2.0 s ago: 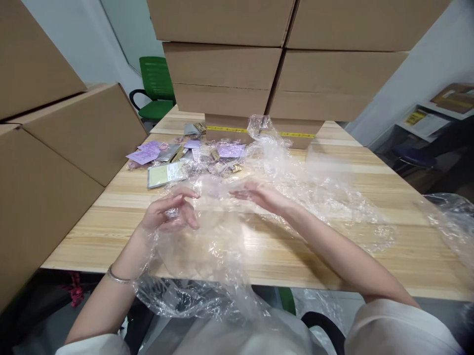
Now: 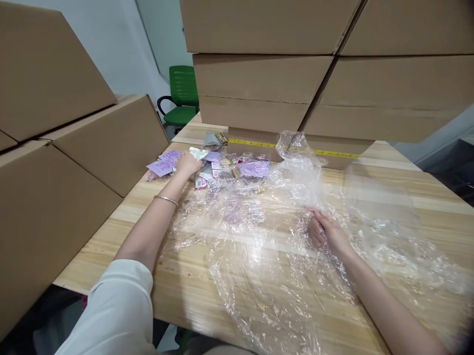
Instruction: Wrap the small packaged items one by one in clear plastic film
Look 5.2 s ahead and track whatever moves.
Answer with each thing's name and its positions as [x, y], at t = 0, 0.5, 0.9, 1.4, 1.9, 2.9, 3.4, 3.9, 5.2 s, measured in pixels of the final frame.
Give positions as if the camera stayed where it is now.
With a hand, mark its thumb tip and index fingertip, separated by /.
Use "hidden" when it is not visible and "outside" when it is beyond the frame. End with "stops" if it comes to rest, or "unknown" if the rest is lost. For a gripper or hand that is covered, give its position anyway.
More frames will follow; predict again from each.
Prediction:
clear plastic film sheet: [259, 256] [258, 257] [262, 260] [268, 278] [269, 288] [263, 295] [273, 282] [262, 288] [246, 255]
green and silver foil packet bundle: [197, 154] [197, 163] [189, 166] [284, 247] [271, 247] [275, 257] [291, 233] [271, 264] [269, 263]
left hand: [203, 164]/[191, 156] [205, 170]/[198, 164] [198, 167]/[192, 161] [274, 262]/[283, 249] [286, 289]/[293, 255] [257, 265]/[274, 255] [257, 250]/[273, 228] [241, 286]/[251, 271] unknown
right hand: [312, 212]/[304, 208] [311, 212]/[304, 209] [312, 212]/[304, 209] [310, 217]/[305, 215] [355, 310]/[318, 267] [285, 334]/[270, 305] [242, 308]/[236, 278] outside/[304, 324] [316, 241]/[328, 269]

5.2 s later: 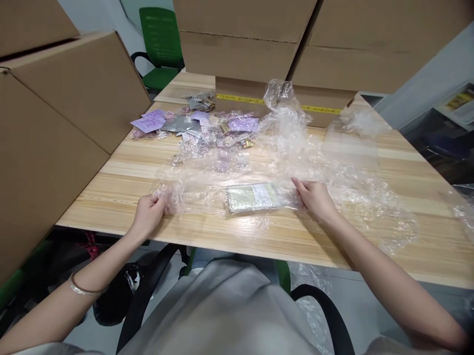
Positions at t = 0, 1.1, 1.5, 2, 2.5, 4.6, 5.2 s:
clear plastic film sheet: [233, 197] [249, 190] [251, 203] [242, 203] [241, 200] [264, 203] [255, 200]
green and silver foil packet bundle: [253, 197] [253, 197] [251, 203] [251, 203] [249, 202] [265, 203] [257, 200]
right hand: [292, 179]/[299, 200] [267, 187]/[268, 179] [286, 204]/[277, 206] [233, 221]/[226, 199] [235, 217]/[223, 206] [255, 190]/[245, 198] [244, 219]/[246, 196]

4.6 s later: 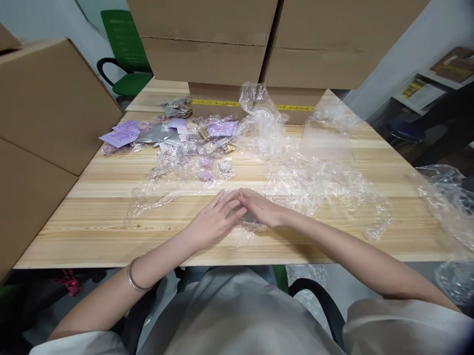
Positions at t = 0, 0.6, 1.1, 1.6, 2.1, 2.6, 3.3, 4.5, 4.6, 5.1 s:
clear plastic film sheet: [250, 211] [242, 208] [235, 196] [250, 188] [361, 154] [348, 101] hidden hidden hidden hidden
green and silver foil packet bundle: [250, 211] [244, 208] [235, 196] [250, 188] [360, 155] [348, 102] hidden hidden hidden hidden
clear plastic film sheet: [326, 190] [326, 190] [326, 190] [326, 190] [326, 190] [326, 190] [326, 190] [230, 176] [241, 183] [271, 175]
left hand: [233, 220]/[249, 212] [222, 224]/[234, 204] [230, 203]/[237, 194] [236, 176]/[234, 180] [231, 183]/[235, 185] [237, 174]/[237, 181] [239, 195]/[243, 195] [211, 191]/[222, 188] [220, 184]/[224, 182] [211, 183]/[210, 184]
right hand: [239, 199]/[231, 206] [233, 229]/[232, 204] [246, 204]/[240, 197] [265, 188]/[251, 167] [370, 155]/[374, 153] [351, 92]/[343, 102] [293, 157]/[295, 148] [279, 173]/[256, 159] [279, 211]/[255, 204] [336, 152]/[343, 154]

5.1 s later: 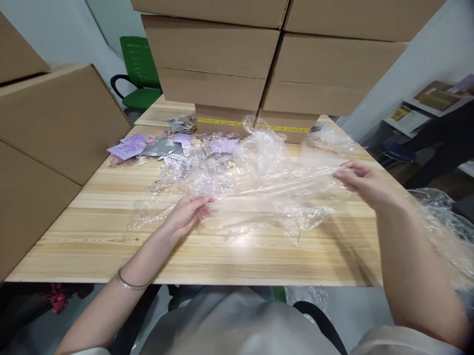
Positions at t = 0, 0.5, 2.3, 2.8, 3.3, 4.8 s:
clear plastic film sheet: [270, 192] [254, 210] [234, 206] [234, 206] [234, 206] [239, 226]
purple sachet: [181, 139] [181, 139] [184, 142] [219, 165] [246, 228] [222, 232]
purple sachet: [224, 145] [224, 145] [224, 145] [219, 144] [268, 205] [242, 224]
left hand: [213, 198]/[211, 199] [174, 191]/[178, 197] [177, 140]/[182, 139] [196, 173]/[211, 163] [228, 227]/[247, 230] [174, 251]/[181, 244]

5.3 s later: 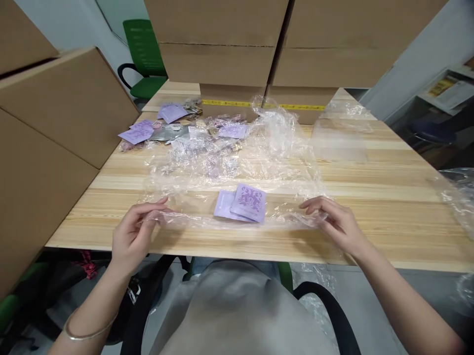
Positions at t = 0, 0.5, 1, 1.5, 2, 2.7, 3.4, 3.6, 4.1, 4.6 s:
clear plastic film sheet: [237, 199] [234, 198] [238, 192] [239, 199] [240, 203] [230, 205] [239, 202] [254, 202] [264, 204] [264, 205]
purple sachet: [226, 205] [226, 205] [222, 199] [221, 194] [229, 202] [218, 202] [218, 200] [220, 198] [228, 194] [227, 199]
left hand: [158, 211]/[165, 208] [176, 194]/[170, 198] [250, 226]/[257, 206] [239, 215]/[242, 209] [234, 220]/[245, 202] [172, 226]/[160, 216] [178, 204]/[190, 190] [230, 197]/[238, 186] [243, 217]/[249, 205] [253, 210]/[266, 200]
right hand: [313, 214]/[309, 217] [285, 191]/[298, 201] [253, 163]/[260, 144] [259, 207]/[240, 209] [255, 221]/[246, 218] [263, 221]/[258, 213] [221, 219]/[208, 213] [228, 206]/[217, 208] [261, 220]/[261, 186] [284, 218]/[271, 201]

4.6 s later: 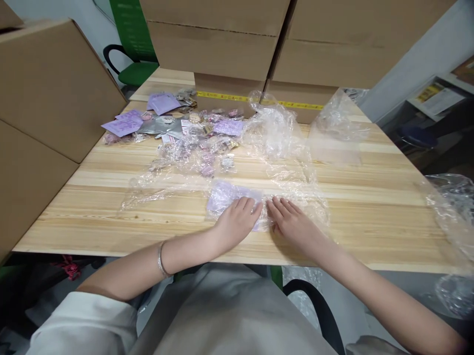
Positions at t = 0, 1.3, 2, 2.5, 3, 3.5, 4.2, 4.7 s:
clear plastic film sheet: [259, 207] [256, 209] [243, 207] [240, 211] [240, 214] [258, 206] [385, 122] [339, 116]
purple sachet: [221, 200] [227, 196] [224, 193] [230, 195] [231, 200] [239, 206] [375, 119] [332, 118]
purple sachet: [246, 205] [247, 214] [247, 213] [245, 218] [246, 222] [270, 205] [389, 125] [344, 115]
left hand: [247, 213]/[260, 203] [244, 233]/[254, 218] [245, 228]/[245, 223] [240, 233]/[245, 198] [239, 262]/[246, 206] [247, 209]/[242, 199] [246, 198]/[243, 209] unknown
right hand: [278, 221]/[266, 202] [275, 218]/[266, 219] [240, 200]/[236, 198] [246, 205]/[241, 186] [244, 266]/[239, 214] [268, 218]/[259, 198] [384, 119]/[379, 123] [341, 117]/[345, 116]

